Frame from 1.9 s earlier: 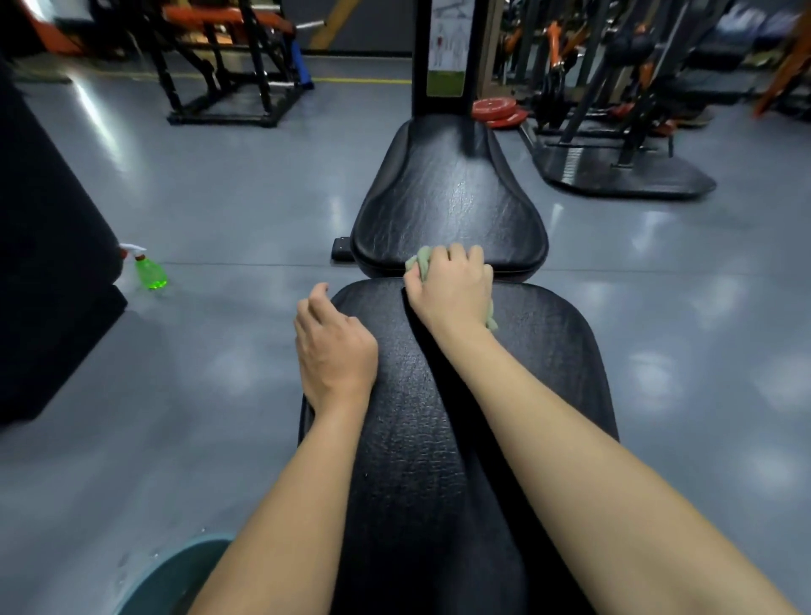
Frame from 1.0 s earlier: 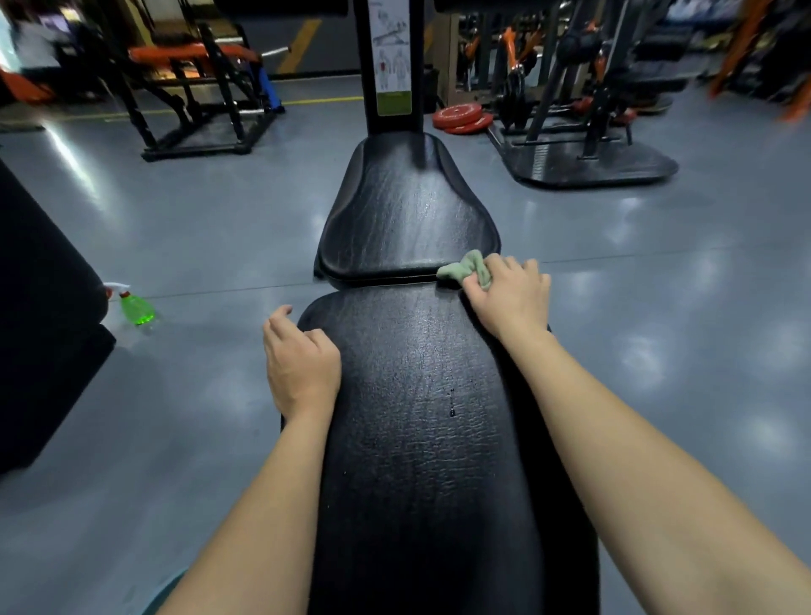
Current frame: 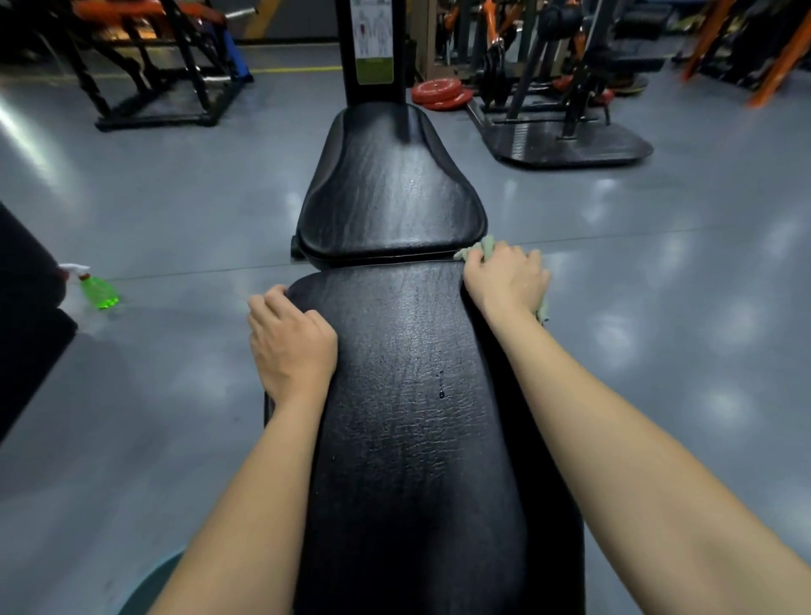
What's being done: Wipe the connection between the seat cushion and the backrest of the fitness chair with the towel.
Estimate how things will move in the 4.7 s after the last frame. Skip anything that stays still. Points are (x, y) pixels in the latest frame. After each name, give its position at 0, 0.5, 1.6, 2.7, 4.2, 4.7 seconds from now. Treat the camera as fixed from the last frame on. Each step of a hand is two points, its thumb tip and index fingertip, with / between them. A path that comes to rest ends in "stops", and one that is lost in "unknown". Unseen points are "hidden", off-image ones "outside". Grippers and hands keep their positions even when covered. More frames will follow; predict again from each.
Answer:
light green towel: (484, 250) (503, 269) (391, 271) (274, 304) (493, 278) (472, 257)
left hand: (299, 319)/(281, 297) (299, 320)/(283, 303) (299, 318)/(282, 303) (245, 324)/(238, 312) (343, 313)/(328, 289) (373, 297)/(333, 291)
right hand: (487, 249)/(500, 258) (496, 293)/(517, 296) (396, 292)/(394, 280) (272, 297)/(289, 301) (511, 288)/(523, 285) (476, 249)/(484, 268)

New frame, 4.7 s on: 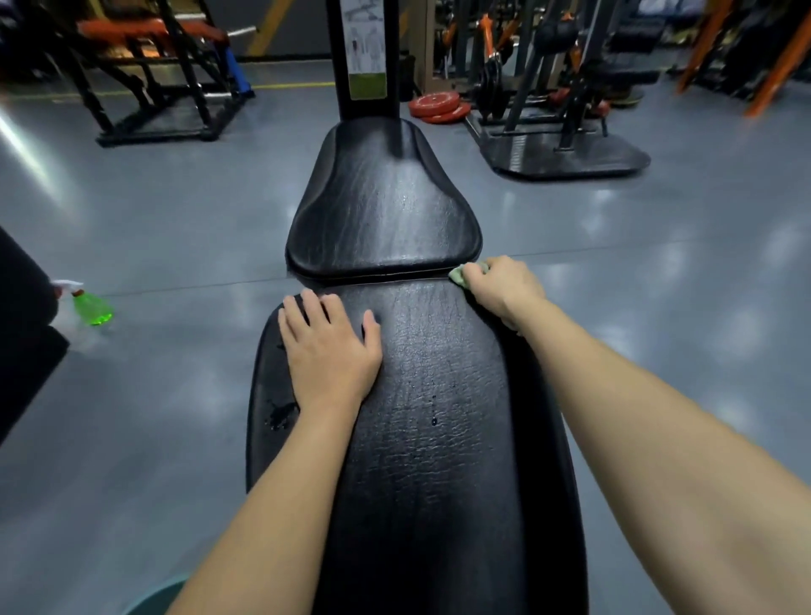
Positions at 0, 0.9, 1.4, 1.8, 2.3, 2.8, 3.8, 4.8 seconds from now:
light green towel: (466, 274) (490, 286) (463, 277) (524, 328) (482, 276) (498, 290) (478, 264) (540, 325)
left hand: (362, 318)/(322, 311) (359, 320)/(323, 312) (358, 319)/(324, 313) (359, 322)/(323, 312) (357, 321)/(322, 309) (358, 323)/(323, 313) (351, 324)/(322, 312) (376, 339)/(363, 319)
right hand: (470, 266)/(479, 286) (503, 285)/(519, 297) (469, 267)/(476, 288) (531, 328)/(540, 348) (481, 270)/(494, 280) (490, 289)/(500, 301) (478, 260)/(491, 272) (536, 323)/(540, 339)

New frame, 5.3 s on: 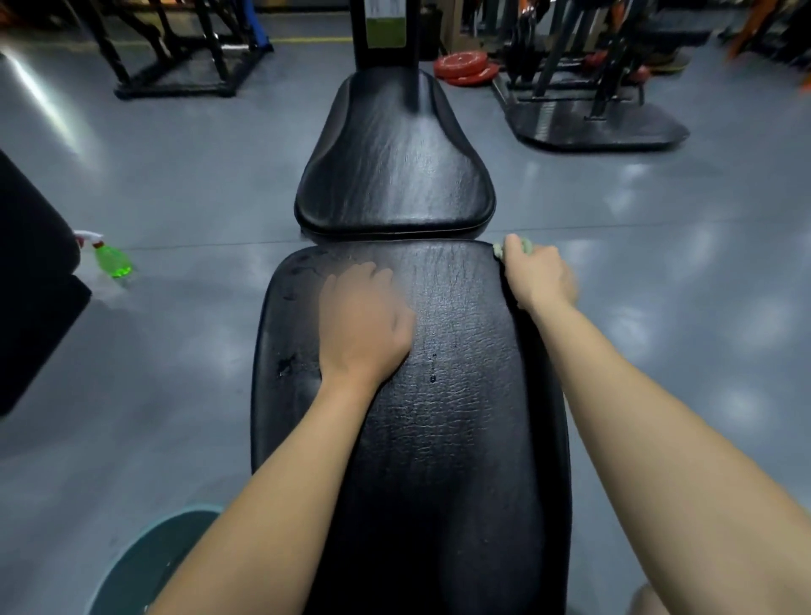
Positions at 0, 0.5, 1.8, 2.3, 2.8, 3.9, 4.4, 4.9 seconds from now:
light green towel: (521, 246) (555, 355) (558, 387) (544, 296) (536, 279) (517, 258) (549, 380) (544, 323)
right hand: (515, 238)/(522, 267) (545, 357)/(555, 370) (542, 387)/(559, 405) (537, 297)/(549, 307) (534, 281)/(531, 279) (515, 246)/(524, 259) (545, 372)/(559, 390) (541, 310)/(556, 330)

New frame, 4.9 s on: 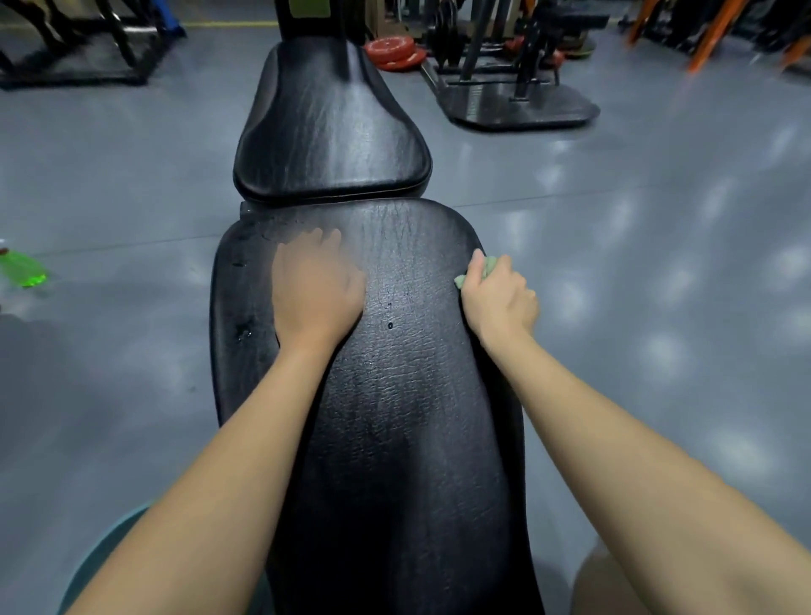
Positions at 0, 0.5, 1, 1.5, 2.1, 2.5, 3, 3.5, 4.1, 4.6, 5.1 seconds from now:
light green towel: (485, 268) (466, 219) (487, 286) (505, 345) (466, 226) (488, 305) (510, 337) (505, 320) (508, 365) (507, 370) (502, 326)
left hand: (345, 264)/(327, 234) (343, 263)/(328, 234) (342, 264)/(327, 234) (340, 266)/(325, 235) (343, 266)/(329, 236) (357, 274)/(341, 253) (419, 337)/(420, 296) (420, 332)/(421, 292) (420, 342)/(420, 303) (406, 382)/(414, 341) (406, 384)/(414, 344)
right hand: (481, 254)/(497, 274) (464, 209)/(478, 221) (482, 277)/(499, 297) (501, 336)/(513, 354) (471, 213)/(484, 230) (484, 301)/(492, 303) (511, 324)/(499, 334) (504, 306)/(488, 308) (506, 362)/(505, 361) (500, 372)/(508, 356) (499, 325)/(502, 320)

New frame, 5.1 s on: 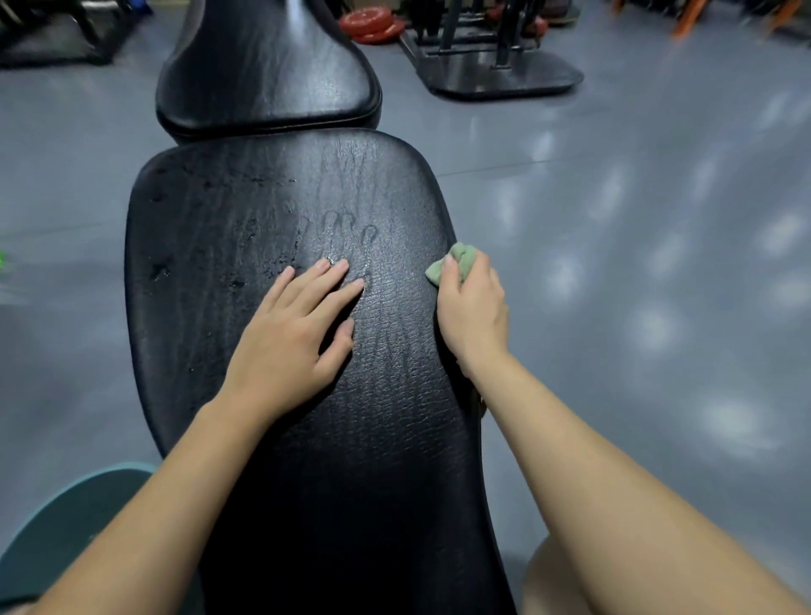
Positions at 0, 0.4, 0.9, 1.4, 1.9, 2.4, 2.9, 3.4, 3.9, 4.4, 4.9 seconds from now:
light green towel: (456, 261) (457, 304) (440, 218) (452, 246) (442, 203) (468, 283) (444, 231) (446, 242) (463, 322) (409, 135) (389, 139)
left hand: (346, 322)/(355, 279) (347, 319)/(354, 279) (346, 318)/(353, 280) (340, 313)/(351, 282) (342, 313)/(353, 281) (342, 317)/(351, 279) (358, 315)/(351, 278) (362, 321)/(354, 282) (358, 321)/(354, 283) (359, 326)/(355, 284) (372, 312)/(355, 286)
right hand: (451, 258)/(458, 256) (449, 304)/(459, 307) (427, 216)/(445, 221) (434, 238)/(455, 256) (427, 196)/(446, 218) (457, 278)/(477, 296) (433, 233)/(444, 234) (443, 250)/(452, 255) (455, 328)/(459, 333) (401, 137)/(421, 145) (380, 141)/(402, 146)

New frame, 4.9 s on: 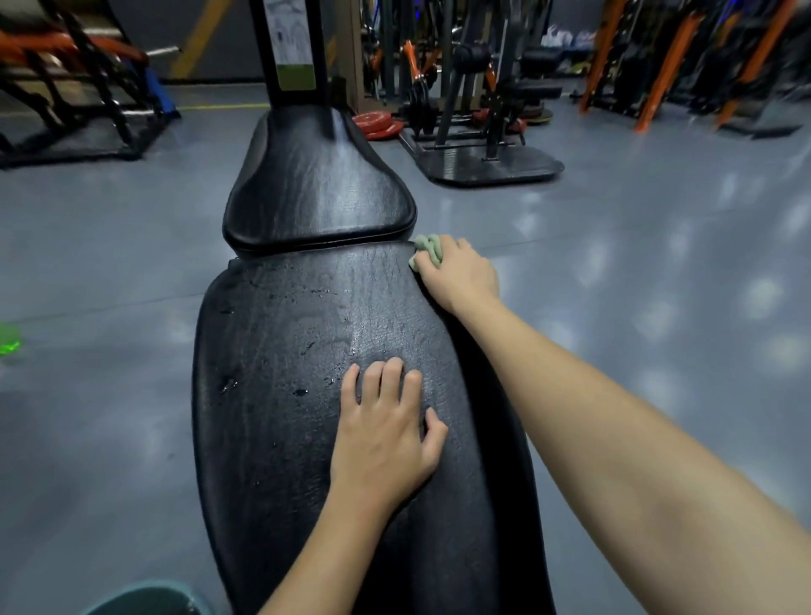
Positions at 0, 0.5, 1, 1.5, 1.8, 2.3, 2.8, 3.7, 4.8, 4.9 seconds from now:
light green towel: (428, 250) (434, 249) (407, 244) (480, 323) (494, 305) (402, 244) (464, 325) (513, 433) (522, 499) (512, 485)
right hand: (423, 253)/(438, 254) (428, 251)/(446, 251) (403, 246)/(415, 249) (466, 330)/(492, 313) (473, 298)/(485, 315) (406, 235)/(416, 237) (461, 331)/(488, 306) (509, 443)/(524, 444) (515, 506)/(534, 501) (510, 494)/(525, 472)

